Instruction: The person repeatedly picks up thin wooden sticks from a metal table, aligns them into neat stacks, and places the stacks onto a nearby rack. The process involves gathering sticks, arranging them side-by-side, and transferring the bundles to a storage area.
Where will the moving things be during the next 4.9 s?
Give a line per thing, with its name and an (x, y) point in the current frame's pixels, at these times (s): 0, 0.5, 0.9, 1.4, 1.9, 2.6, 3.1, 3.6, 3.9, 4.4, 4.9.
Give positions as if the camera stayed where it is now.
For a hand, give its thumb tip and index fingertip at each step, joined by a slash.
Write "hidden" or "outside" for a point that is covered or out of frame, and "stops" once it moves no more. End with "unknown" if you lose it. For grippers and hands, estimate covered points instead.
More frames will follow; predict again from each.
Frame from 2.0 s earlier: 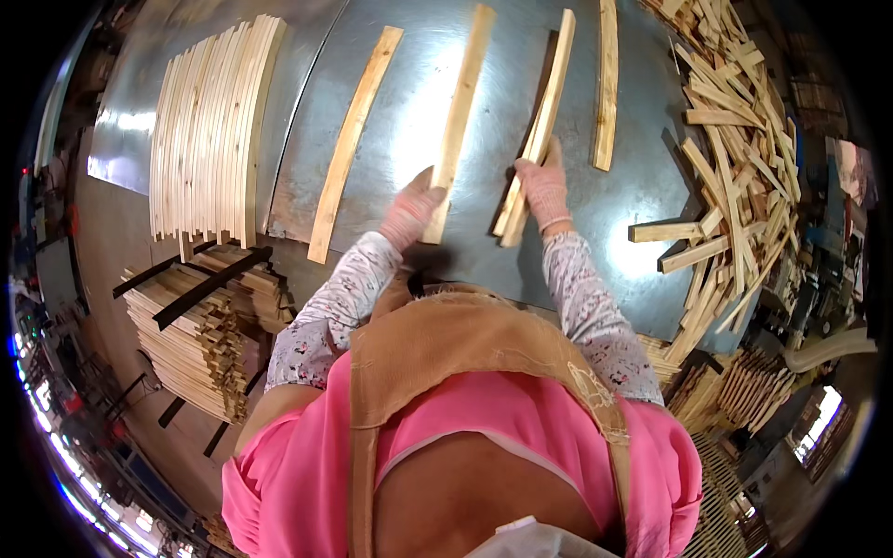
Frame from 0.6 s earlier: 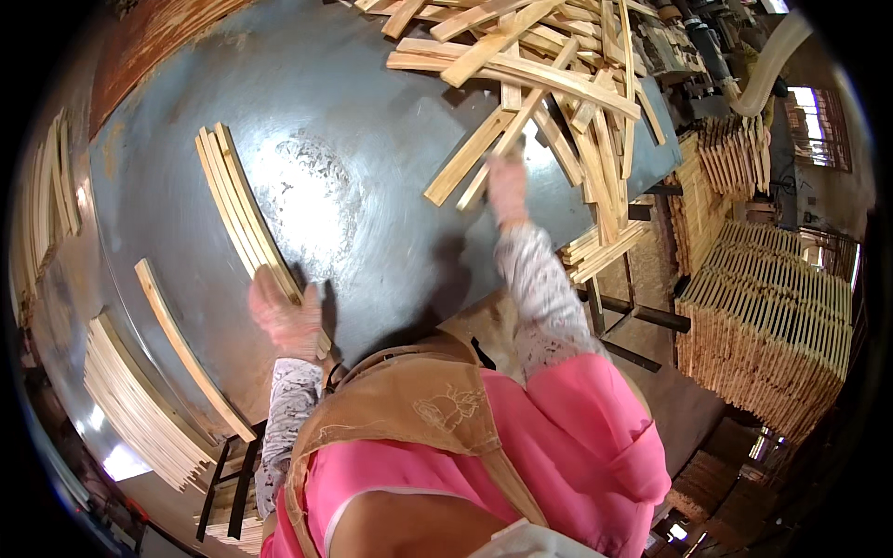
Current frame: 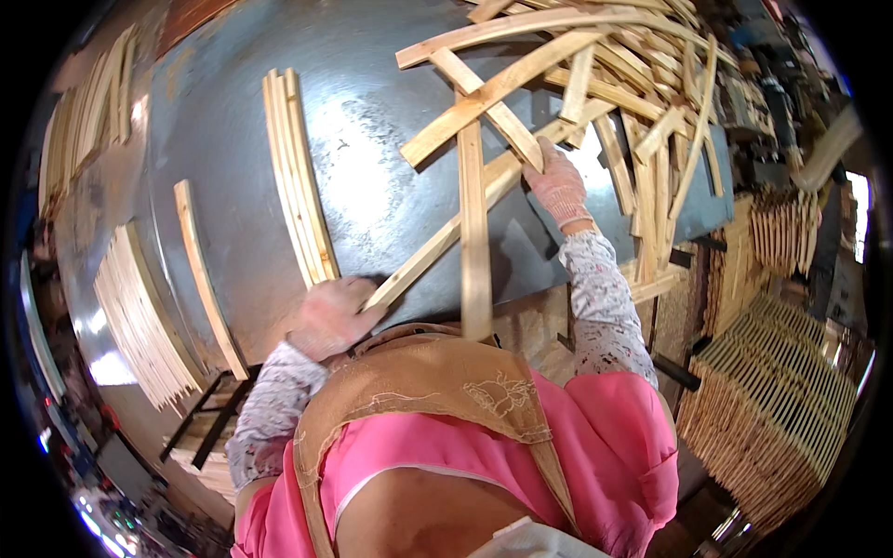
pair of wooden sticks: (301, 179) (301, 179) (301, 179) (301, 179) (301, 179) (301, 179) (301, 179) (297, 180) (284, 178) hidden hidden
knotty wooden stick: (446, 234) (262, 277) (285, 220) (259, 264) (397, 512) hidden hidden hidden hidden hidden hidden
thin wooden stick: (474, 223) (474, 223) (474, 223) (474, 223) (474, 223) (474, 223) (474, 223) (296, 186) (284, 200) (281, 220) (278, 242)
tan wooden stick: (495, 91) (495, 91) (495, 91) (292, 157) (280, 161) (251, 226) (321, 102) (345, 114) (382, 145) (264, 146) hidden
long curved wooden stick: (537, 21) (537, 21) (537, 21) (537, 21) (537, 21) (537, 21) (537, 21) (537, 21) (537, 21) (537, 21) (455, 37)
left hand: (384, 308)/(373, 297) (292, 370)/(285, 369) (327, 275)/(298, 259) (316, 332)/(298, 316) (394, 496)/(400, 492) (395, 454)/(398, 458) (347, 451)/(338, 454) (346, 266)/(309, 238) (349, 260)/(313, 235) (283, 221)/(282, 215) (173, 92)/(149, 96)
right hand: (526, 167)/(542, 140) (473, 158)/(489, 131) (342, 197)/(352, 174) (377, 125)/(362, 98) (317, 219)/(335, 217) (294, 298)/(304, 295) (345, 221)/(358, 179) (357, 183)/(357, 159) (397, 212)/(385, 206) (354, 296)/(354, 243) (496, 41)/(481, 10)

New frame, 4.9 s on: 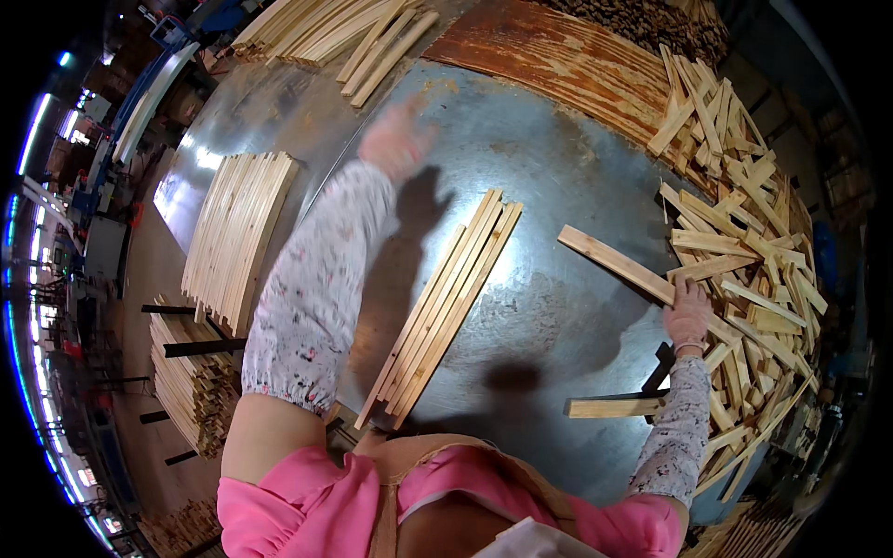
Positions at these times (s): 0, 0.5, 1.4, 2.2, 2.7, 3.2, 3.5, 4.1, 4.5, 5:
long curved wooden stick: (645, 280) (528, 317) hidden hidden hidden hidden hidden hidden hidden hidden
flat wooden stick: (617, 407) (617, 407) (528, 432) (627, 386) (451, 342) hidden hidden hidden hidden hidden
flat wooden stick: hidden (701, 397) (701, 397) (701, 397) (650, 319) (324, 261) (330, 259) (322, 291) stops
flat wooden stick: hidden hidden hidden hidden hidden (746, 396) (746, 396) (706, 404) (441, 322) (328, 269)
dark-tipped wooden stick: hidden hidden hidden hidden hidden hidden hidden hidden (684, 341) (569, 422)
left hand: (426, 132)/(402, 105) (431, 374)/(405, 328) (492, 434)/(489, 425) (585, 410)/(571, 403) (504, 392)/(478, 350) (300, 335)/(283, 307) (320, 320)/(300, 291) (595, 416)/(587, 395) (386, 398)/(366, 377) (296, 338)/(277, 310)
right hand: (667, 303)/(677, 270) (510, 349)/(513, 348) (514, 441)/(521, 433) (642, 417)/(647, 402) (627, 366)/(646, 351) (506, 360)/(510, 343) (681, 374)/(694, 374) (694, 374)/(702, 368) (675, 391)/(688, 378) (589, 501)/(603, 483)

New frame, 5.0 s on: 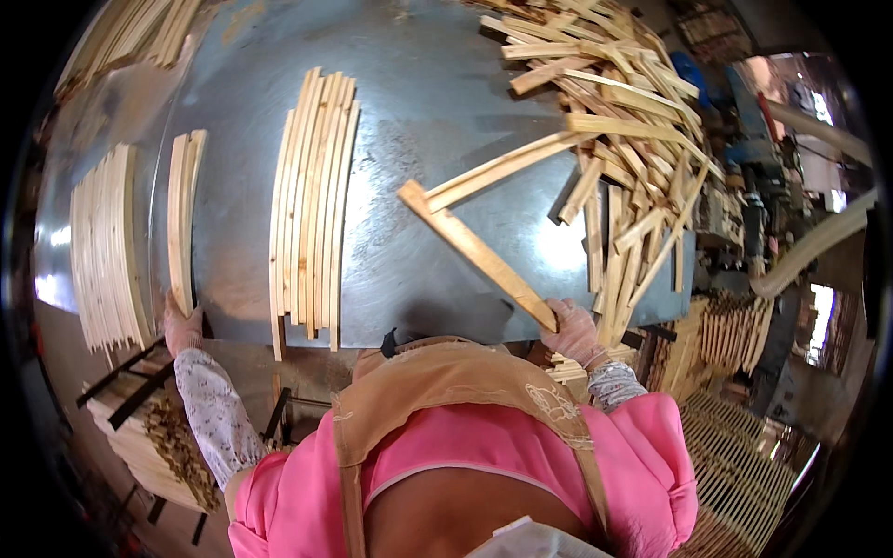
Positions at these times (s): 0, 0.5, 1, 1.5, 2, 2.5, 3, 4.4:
flat wooden stick: (193, 220) (192, 246) stops
dark-tipped wooden stick: (479, 255) (344, 236) hidden hidden hidden hidden hidden hidden
thin curved wooden stick: (505, 167) (505, 167) (504, 128) (482, 190) (409, 236) (457, 214) hidden hidden
curved wooden stick: (639, 130) (639, 130) (511, 125) (478, 170) (379, 212) (368, 200) hidden hidden
pale curved wooden stick: hidden hidden (665, 129) (665, 129) (665, 129) (501, 151) (529, 112) hidden
bunch of wooden sticks: hidden hidden hidden hidden hidden (629, 128) (629, 128) (481, 184)
left hand: (194, 309)/(167, 293) (311, 238)/(293, 216) (391, 169)/(384, 158) (384, 233)/(397, 233) (378, 235)/(383, 238) (396, 231)/(374, 195) (319, 255)/(300, 218) (437, 231)/(447, 229)
right hand: (543, 325)/(546, 300) (485, 284)/(478, 246) (541, 123)/(533, 103) (467, 129)/(460, 142) (361, 239)/(364, 237) (494, 151)/(493, 162) (502, 231)/(496, 225) (468, 233)/(466, 218)

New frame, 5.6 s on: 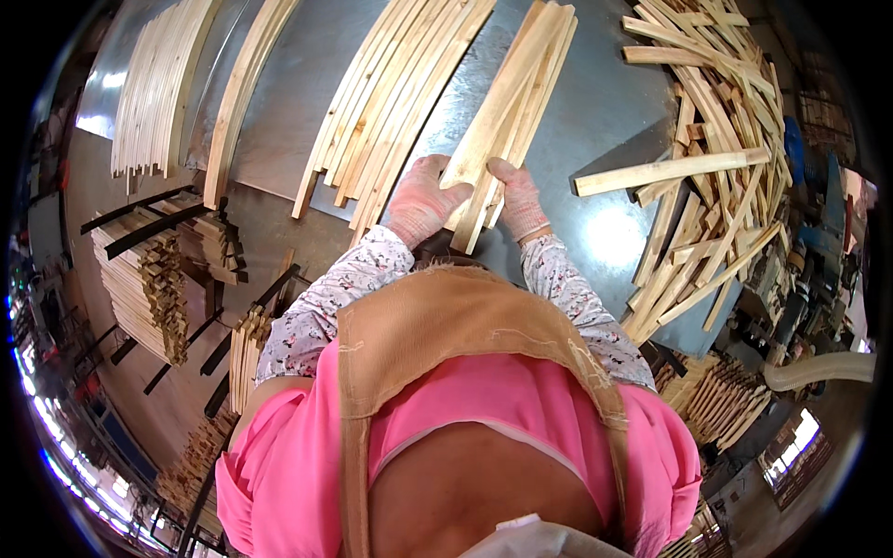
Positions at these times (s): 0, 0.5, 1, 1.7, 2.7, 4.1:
bunch of wooden sticks: (513, 123) (496, 113) (469, 104) (497, 117) (467, 95) (467, 95)
left hand: (470, 188)/(448, 167) (458, 178)/(448, 164) (337, 153)/(312, 128) (344, 150)/(326, 124) (258, 141)/(270, 109) (230, 109)/(223, 98)
right hand: (491, 161)/(486, 149) (489, 157)/(482, 152) (442, 154)/(455, 142) (480, 167)/(521, 152) (467, 210)/(474, 132) (447, 134)/(464, 114)

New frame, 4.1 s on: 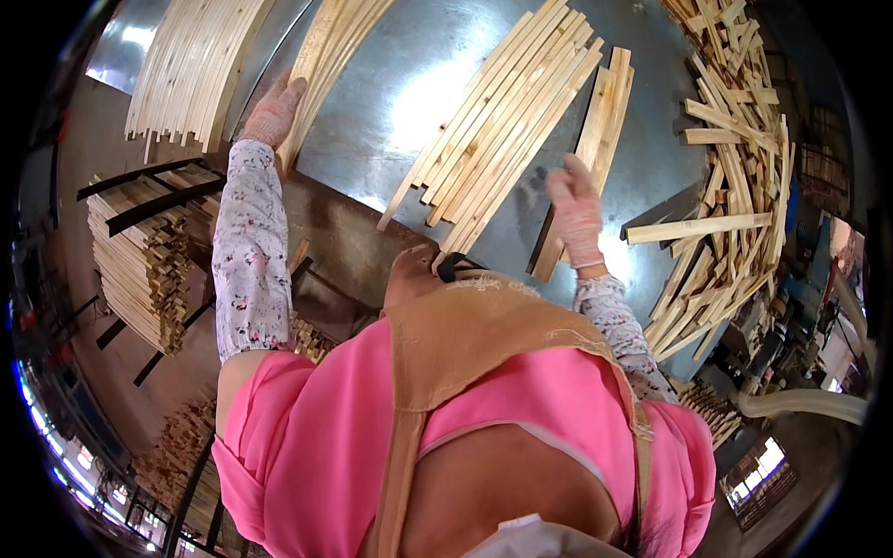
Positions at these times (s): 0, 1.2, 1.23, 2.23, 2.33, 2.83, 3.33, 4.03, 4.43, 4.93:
bunch of wooden sticks: (593, 146) (593, 146) (593, 146) (593, 146) (593, 146) (602, 152) (589, 161) (571, 168) hidden hidden
pale wooden stick: hidden hidden hidden hidden hidden hidden hidden (560, 155) (635, 203) (639, 381)
left hand: (307, 83)/(293, 67) (438, 180)/(413, 137) (438, 143)/(402, 80) (471, 159)/(457, 123) (462, 156)/(452, 127) (367, 116)/(352, 85) (490, 152)/(452, 111) (490, 149)/(454, 109) (572, 266)/(581, 203) (641, 369)/(646, 345)
right hand: (551, 178)/(562, 160) (523, 103)/(525, 50) (545, 72)/(560, 3) outside outside (582, 181)/(614, 170) (565, 151)/(578, 145) (549, 151)/(561, 147) (615, 213)/(615, 201) (635, 398)/(644, 395)

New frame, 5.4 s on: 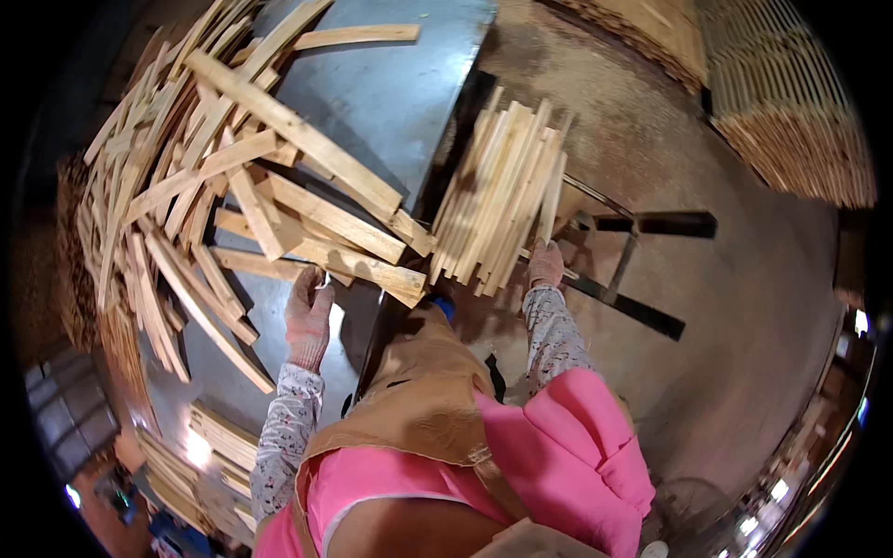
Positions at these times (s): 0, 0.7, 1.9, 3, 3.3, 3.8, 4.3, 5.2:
curved wooden stick: (278, 499) (278, 499) (278, 499) (278, 499) (278, 499) (278, 499) (272, 494) outside
left hand: (329, 286)/(313, 267) (294, 241)/(271, 237) (256, 454)/(256, 448) (290, 480)/(286, 479) (282, 494)/(285, 493) (291, 515)/(285, 507) (284, 497)/(275, 492) outside
right hand: (542, 241)/(545, 246) (323, 155)/(336, 110) (250, 376)/(240, 377) (219, 470)/(229, 462) (257, 487)/(250, 454) (246, 476)/(248, 460) (264, 490)/(261, 474) outside

